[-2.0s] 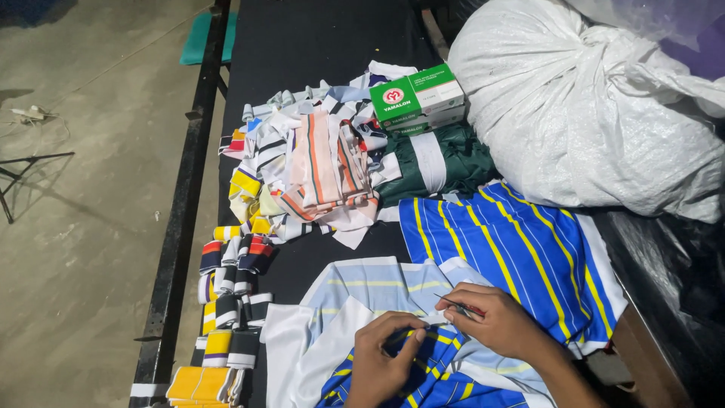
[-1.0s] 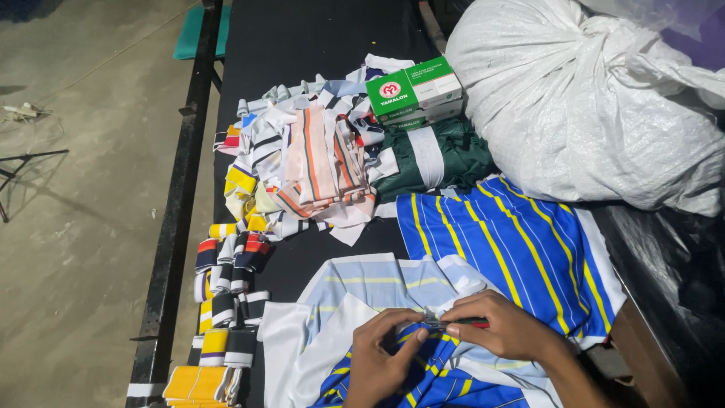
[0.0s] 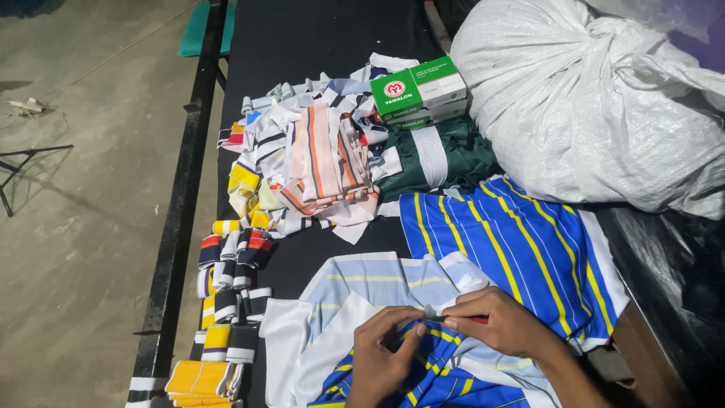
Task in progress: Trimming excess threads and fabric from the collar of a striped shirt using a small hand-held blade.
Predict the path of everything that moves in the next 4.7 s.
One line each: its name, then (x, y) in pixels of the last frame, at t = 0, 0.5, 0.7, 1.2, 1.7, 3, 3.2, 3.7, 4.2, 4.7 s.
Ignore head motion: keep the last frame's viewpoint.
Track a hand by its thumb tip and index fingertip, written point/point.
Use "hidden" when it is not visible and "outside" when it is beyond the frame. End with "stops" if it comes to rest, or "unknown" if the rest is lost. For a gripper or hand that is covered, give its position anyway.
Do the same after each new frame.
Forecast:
left hand: (425, 324)/(425, 317) (428, 327)/(428, 319) (426, 326)/(428, 318) (425, 328)/(428, 322) (425, 328)/(424, 323) (430, 335)/(433, 324) (430, 337)/(434, 326) (434, 343)/(441, 331) (430, 337)/(435, 327) (431, 340)/(441, 331)
right hand: (444, 322)/(451, 332) (446, 331)/(438, 320) (447, 331)/(440, 321) (446, 331)/(434, 324) (450, 332)/(440, 320) (447, 333)/(438, 334) (447, 335)/(440, 336) (446, 341)/(437, 341) (471, 335)/(452, 329) (443, 333)/(446, 333)

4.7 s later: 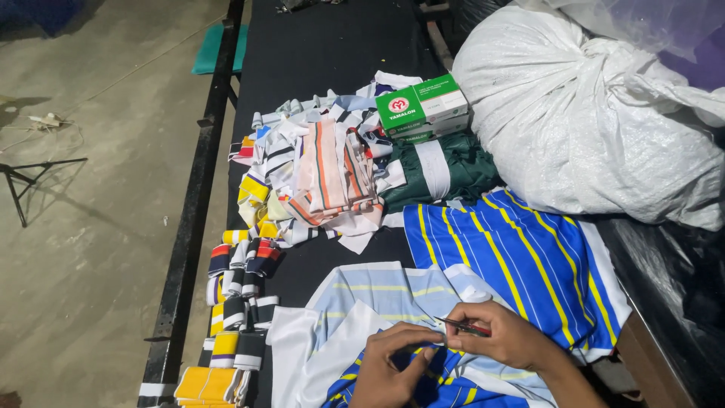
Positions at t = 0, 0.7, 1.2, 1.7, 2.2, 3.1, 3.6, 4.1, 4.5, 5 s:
red and black thread snips: (466, 326) (461, 322) (471, 319) (490, 305) (539, 279) (514, 280) (456, 329) (486, 322) (472, 331) (470, 325)
thin white fabric strip: hidden hidden (439, 330) (439, 324) (458, 319) hidden hidden hidden hidden hidden
left hand: (434, 347)/(444, 338) (428, 335)/(433, 332) (429, 341)/(434, 337) (417, 333)/(415, 329) (414, 338)/(397, 341) (422, 337)/(432, 331) (434, 342)/(426, 333) (414, 339)/(409, 339) (432, 335)/(413, 338) (421, 343)/(440, 354)
right hand: (446, 342)/(449, 342) (440, 341)/(448, 338) (450, 330)/(452, 327) (474, 322)/(471, 319) (516, 294)/(515, 288) (494, 272)/(486, 267) (435, 341)/(441, 334) (470, 338)/(480, 340) (461, 344)/(471, 346) (456, 337)/(461, 341)

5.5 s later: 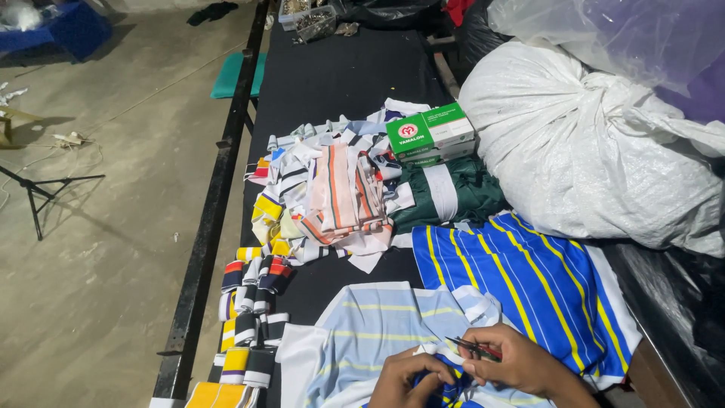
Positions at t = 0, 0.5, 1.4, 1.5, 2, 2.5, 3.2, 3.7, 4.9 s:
left hand: (443, 372)/(453, 379) (458, 373)/(456, 370) (443, 360)/(448, 356) (441, 359)/(446, 355) (437, 352)/(438, 341) (437, 351)/(436, 336) (441, 352)/(437, 335) (436, 349)/(434, 336) (432, 346)/(434, 336)
right hand: (459, 363)/(466, 367) (458, 362)/(460, 364) (455, 343)/(455, 347) (455, 338)/(455, 342) (463, 351)/(459, 361) (460, 347)/(448, 353) (454, 348)/(452, 357) (455, 351)/(453, 360) (454, 351)/(447, 345)

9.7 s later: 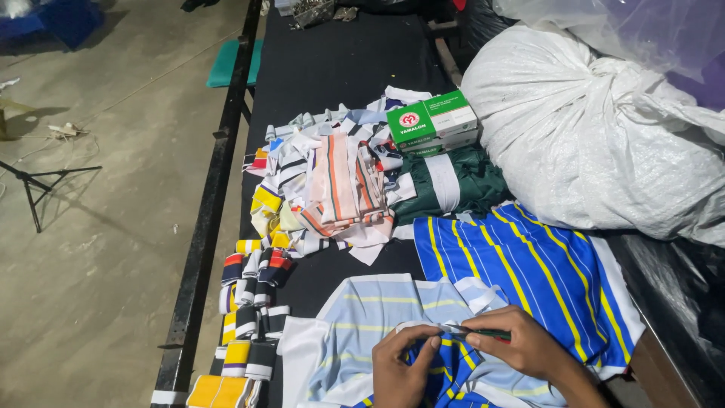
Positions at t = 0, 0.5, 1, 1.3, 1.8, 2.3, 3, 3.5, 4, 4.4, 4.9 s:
red and black thread snips: (478, 332) (483, 329) (481, 332) (475, 337) (480, 340) (482, 343) (484, 345) stops
left hand: (438, 337)/(440, 331) (441, 352)/(441, 343) (425, 348)/(435, 345) (430, 341)/(435, 336) (433, 342)/(438, 336) (443, 350)/(448, 344) (446, 353)/(454, 346) (448, 355)/(454, 345) (452, 354)/(459, 348) (454, 357)/(461, 345) (456, 359)/(462, 345)
right hand: (466, 339)/(452, 329) (470, 337)/(458, 325) (467, 338)/(454, 325) (464, 346)/(455, 332) (468, 351)/(456, 337) (462, 351)/(456, 352) (465, 354)/(466, 359) (463, 357)/(455, 355) (465, 358)/(456, 355) (460, 355)/(489, 363) (460, 358)/(489, 367)

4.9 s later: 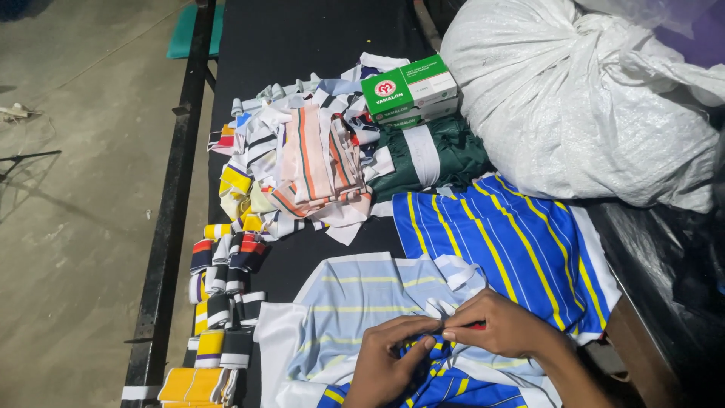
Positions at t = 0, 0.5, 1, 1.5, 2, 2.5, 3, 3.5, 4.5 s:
red and black thread snips: (468, 325) (467, 326) (472, 317) (462, 315) (470, 311) (469, 309) (466, 310) (464, 318) (461, 315)
left hand: (435, 338)/(442, 323) (439, 339)/(445, 320) (433, 334)/(435, 316) (431, 332)/(439, 321) (407, 319)/(423, 315) (417, 323)/(427, 320) (419, 324)/(423, 318) (425, 326)/(425, 317) (425, 323)/(425, 309)
right hand: (441, 335)/(470, 342) (440, 334)/(465, 345) (457, 330)/(447, 324) (443, 326)/(449, 324) (453, 319)/(456, 321) (451, 319)/(456, 319) (449, 320)/(443, 308) (447, 328)/(438, 320) (439, 323)/(431, 313)

